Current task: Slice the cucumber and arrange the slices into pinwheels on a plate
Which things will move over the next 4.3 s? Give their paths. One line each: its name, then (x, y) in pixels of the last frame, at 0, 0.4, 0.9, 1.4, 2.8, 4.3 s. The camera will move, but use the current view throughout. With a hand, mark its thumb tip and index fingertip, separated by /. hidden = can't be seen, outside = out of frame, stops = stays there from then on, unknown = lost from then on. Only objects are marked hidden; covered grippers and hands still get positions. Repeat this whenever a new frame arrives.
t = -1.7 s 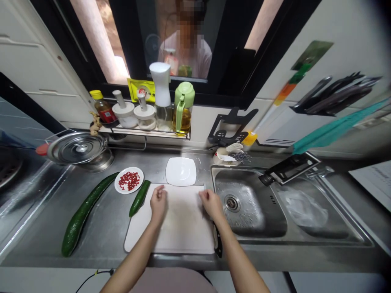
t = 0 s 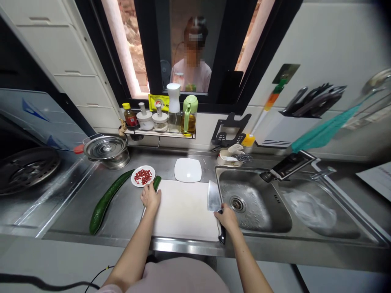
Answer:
black-handled cleaver: (216, 203) (215, 203) (213, 207) (209, 205) (189, 204) (188, 211)
short cut cucumber: (153, 188) (153, 188) (170, 200) (172, 212) stops
left hand: (158, 190)/(153, 181) (156, 190)/(152, 181) (172, 206)/(172, 194) (170, 215)/(175, 204) (177, 212)/(181, 204) (176, 214)/(182, 205)
right hand: (217, 212)/(221, 207) (216, 212)/(221, 208) (216, 212)/(217, 208) (213, 212)/(213, 211) (194, 214)/(194, 213) (198, 225)/(195, 223)

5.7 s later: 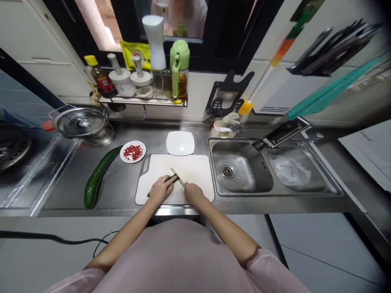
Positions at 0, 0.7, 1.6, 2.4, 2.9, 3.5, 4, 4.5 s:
black-handled cleaver: (180, 180) (178, 177) (190, 175) (188, 176) (190, 175) (190, 174) (183, 171) (179, 175)
thin cucumber slice: hidden hidden (177, 169) (162, 159) (158, 159) stops
left hand: (171, 184)/(176, 177) (171, 184)/(176, 177) (173, 168)/(172, 163) (159, 160)/(159, 158) (154, 159)/(156, 157) (155, 157)/(156, 156) (175, 182)/(176, 178) (173, 181)/(176, 177)
right hand: (188, 189)/(185, 189) (186, 187)/(184, 186) (195, 179)/(192, 170) (198, 181)/(195, 171) (200, 181)/(197, 172) (200, 181)/(197, 174) (188, 180)/(188, 180) (184, 184)/(185, 183)

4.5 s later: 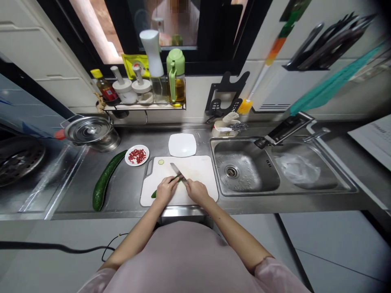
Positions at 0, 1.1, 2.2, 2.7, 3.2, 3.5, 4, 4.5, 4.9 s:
black-handled cleaver: (181, 176) (185, 182) (182, 179) (180, 178) (178, 176) (178, 174) (183, 174) (190, 178) (191, 179)
left hand: (177, 182)/(179, 178) (177, 183)/(180, 178) (176, 182)/(179, 178) (177, 182)/(179, 178) (177, 182)/(179, 179) (176, 182)/(179, 178) (173, 180)/(175, 178) (178, 173)/(178, 170) (177, 172)/(178, 172)
right hand: (187, 184)/(188, 184) (192, 191)/(192, 192) (188, 186)/(188, 187) (187, 186)/(186, 186) (185, 184)/(185, 184) (183, 181)/(183, 181) (190, 180)/(190, 180) (194, 179)/(190, 173) (195, 180)/(190, 174)

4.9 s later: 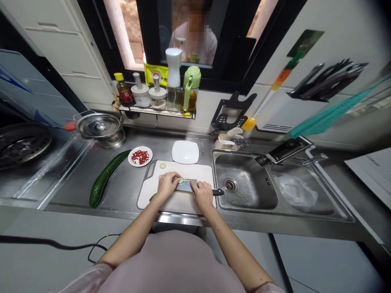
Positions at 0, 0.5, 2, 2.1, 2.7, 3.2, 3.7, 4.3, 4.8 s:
black-handled cleaver: (191, 186) (193, 184) (195, 174) (193, 176) (182, 183) (182, 185) (185, 190) (183, 187) (181, 185)
thin cucumber slice: (180, 180) (165, 167) stops
left hand: (179, 178)/(179, 178) (164, 167)/(162, 168) (165, 175)/(167, 173) (172, 183)/(174, 181) (176, 188)/(179, 185) stops
right hand: (195, 188)/(191, 181) (203, 191)/(200, 182) (198, 185)/(197, 187) (195, 186)/(195, 188) (189, 194)/(189, 193) (190, 196)/(188, 195) (192, 200)/(191, 200) (190, 197)/(189, 198) (188, 195)/(187, 195)

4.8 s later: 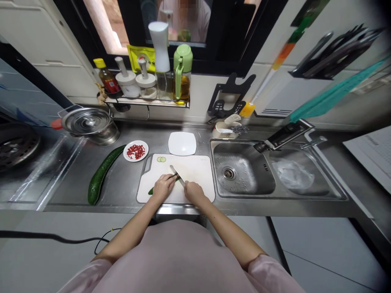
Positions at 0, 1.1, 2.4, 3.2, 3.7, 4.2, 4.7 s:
black-handled cleaver: (180, 177) (176, 174) (191, 176) (196, 176) (195, 173) (186, 170) (180, 176)
thin cucumber slice: hidden hidden (181, 172) (165, 159) stops
left hand: (175, 180)/(178, 177) (174, 180)/(177, 177) (180, 169)/(180, 168) (163, 159)/(164, 159) (160, 159)/(160, 158) (172, 182)/(175, 179) (173, 182)/(177, 178)
right hand: (187, 186)/(186, 186) (183, 183)/(182, 182) (197, 177)/(193, 170) (207, 183)/(204, 174) (204, 180)/(202, 173) (191, 179)/(192, 181) (187, 185)/(187, 184)

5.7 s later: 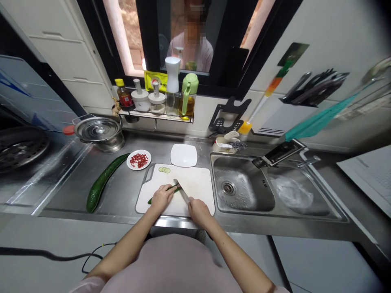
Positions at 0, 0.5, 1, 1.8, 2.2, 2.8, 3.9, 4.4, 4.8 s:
black-handled cleaver: (183, 192) (182, 192) (181, 190) (179, 189) (179, 189) (180, 188) (194, 188) (197, 189) (198, 190)
thin cucumber slice: hidden hidden hidden hidden hidden hidden (183, 184) (169, 171) (170, 171)
left hand: (172, 192)/(177, 187) (172, 191)/(177, 187) (172, 191)/(177, 187) (172, 191)/(177, 187) (173, 191)/(178, 187) (173, 190)/(176, 186) (182, 183)/(182, 182) (166, 170)/(167, 169) (166, 170)/(167, 168)
right hand: (191, 203)/(189, 204) (190, 202)/(188, 202) (188, 200)/(186, 200) (187, 198)/(185, 198) (187, 198)/(184, 197) (187, 196)/(185, 196) (201, 191)/(197, 182) (209, 196)/(206, 186) (210, 197)/(207, 187)

